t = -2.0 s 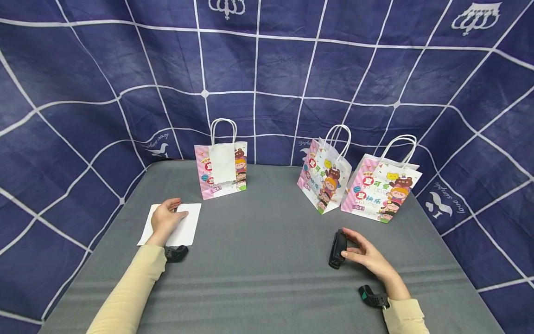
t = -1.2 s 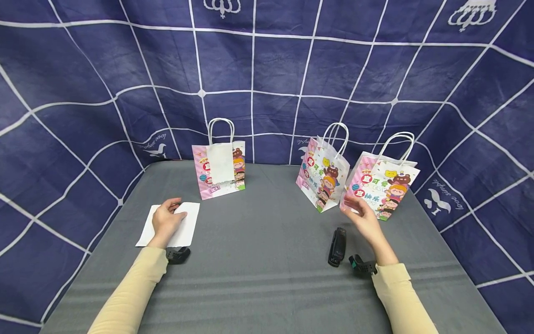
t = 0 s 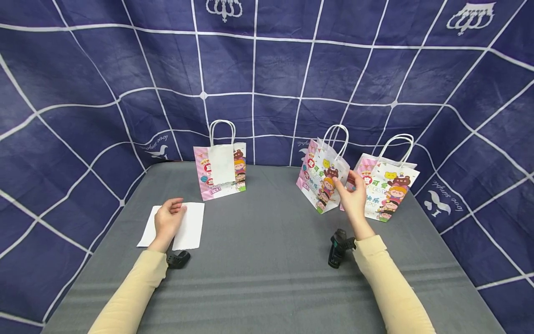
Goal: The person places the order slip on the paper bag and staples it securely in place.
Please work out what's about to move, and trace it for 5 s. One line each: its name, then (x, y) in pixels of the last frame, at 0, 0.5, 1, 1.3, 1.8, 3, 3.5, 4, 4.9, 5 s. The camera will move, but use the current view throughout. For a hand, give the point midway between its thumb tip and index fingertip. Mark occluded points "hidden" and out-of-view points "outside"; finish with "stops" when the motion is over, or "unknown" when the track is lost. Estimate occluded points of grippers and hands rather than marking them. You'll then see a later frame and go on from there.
colorful paper gift bag: (322, 175) (321, 177) (315, 183) (307, 187) (298, 191) (277, 204) (274, 210) (273, 214) stops
white order slip: (190, 225) (192, 223) (204, 218) (217, 208) (233, 208) (262, 207) (268, 208) (270, 211) stops
left hand: (176, 205) (179, 201) (194, 196) (206, 195) (221, 192) (247, 192) (251, 194) (254, 198) stops
right hand: (341, 176) (344, 174) (340, 173) (335, 174) (327, 176) (304, 185) (299, 190) (299, 195) (292, 194) (289, 196)

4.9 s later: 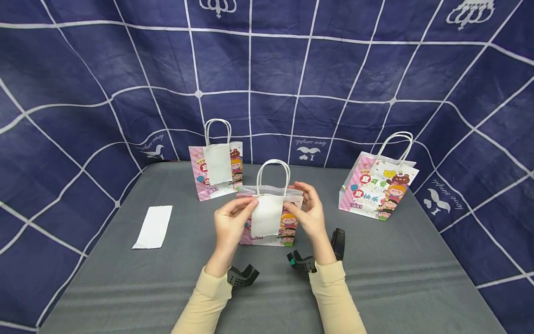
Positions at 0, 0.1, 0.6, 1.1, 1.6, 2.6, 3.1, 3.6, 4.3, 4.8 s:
colorful paper gift bag: (270, 216) (270, 216) (270, 216) (270, 217) (267, 221) (266, 227) stops
left hand: (250, 202) (250, 203) (246, 202) (235, 192) (246, 202) (248, 209) stops
right hand: (289, 194) (286, 196) (284, 199) (283, 199) (281, 202) (280, 205) (289, 210) (309, 214) (337, 226) (340, 228)

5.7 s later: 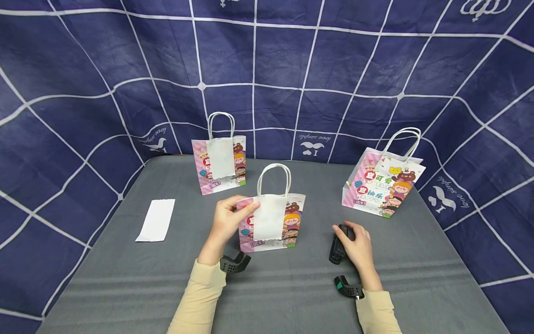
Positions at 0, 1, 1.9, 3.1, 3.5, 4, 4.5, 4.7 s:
black stapler: (340, 244) (338, 243) (334, 240) (330, 222) (322, 211) (312, 199) (294, 189) (289, 187)
right hand: (340, 228) (336, 228) (328, 226) (314, 207) (306, 196) (293, 184) (279, 172) (274, 169)

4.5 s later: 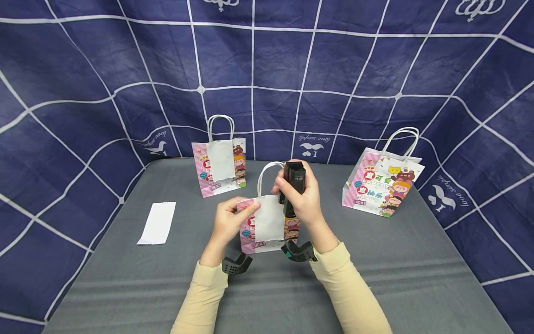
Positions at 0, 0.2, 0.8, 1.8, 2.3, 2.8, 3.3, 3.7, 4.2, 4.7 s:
black stapler: (293, 187) (288, 186) (278, 180) (277, 181) (276, 182) stops
left hand: (253, 206) (253, 206) (253, 206) (253, 205) (253, 205) (253, 204) (254, 206) (256, 205) (263, 208) (262, 207)
right hand: (278, 173) (274, 170) (266, 162) (264, 165) (263, 166) (263, 166) (261, 164) (259, 166) stops

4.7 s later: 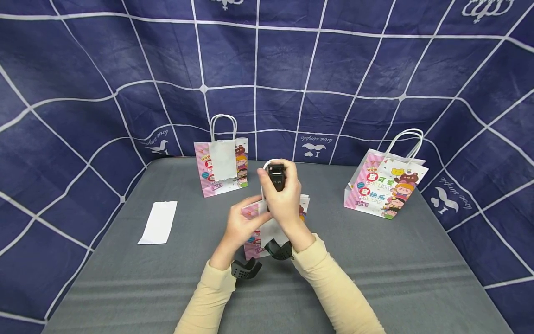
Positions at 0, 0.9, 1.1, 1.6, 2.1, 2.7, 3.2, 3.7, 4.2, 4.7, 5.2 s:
black stapler: (277, 179) (273, 187) (274, 188) (274, 188) (277, 191) (276, 190) (275, 189) (275, 190) (274, 191) (281, 197) (285, 197)
right hand: (263, 169) (298, 168) (303, 173) (284, 193) (280, 206) (279, 208) (277, 207) (278, 208) (285, 204) (280, 208) (283, 202)

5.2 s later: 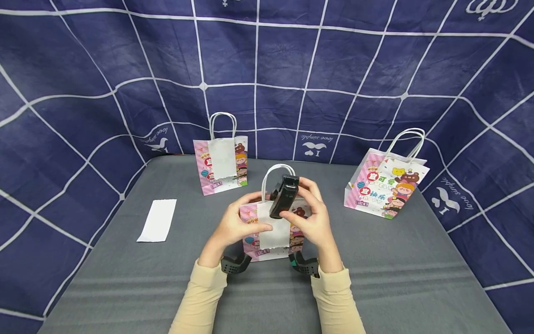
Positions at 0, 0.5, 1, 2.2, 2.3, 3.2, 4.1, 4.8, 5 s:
colorful paper gift bag: (272, 230) (271, 229) (269, 226) (270, 199) (270, 197) (277, 176) (279, 168) stops
white order slip: (274, 226) (272, 225) (269, 221) (270, 194) (270, 191) (276, 170) (279, 162) stops
black stapler: (284, 197) (295, 192) (305, 189) (322, 188) (321, 192) (308, 220) (304, 222) stops
left hand: (264, 213) (249, 218) (238, 211) (239, 196) (240, 194) (249, 171) (249, 162) (217, 179) (201, 184)
right hand: (281, 202) (291, 200) (302, 196) (326, 188) (329, 189) (310, 213) (306, 215) (311, 210) (316, 206)

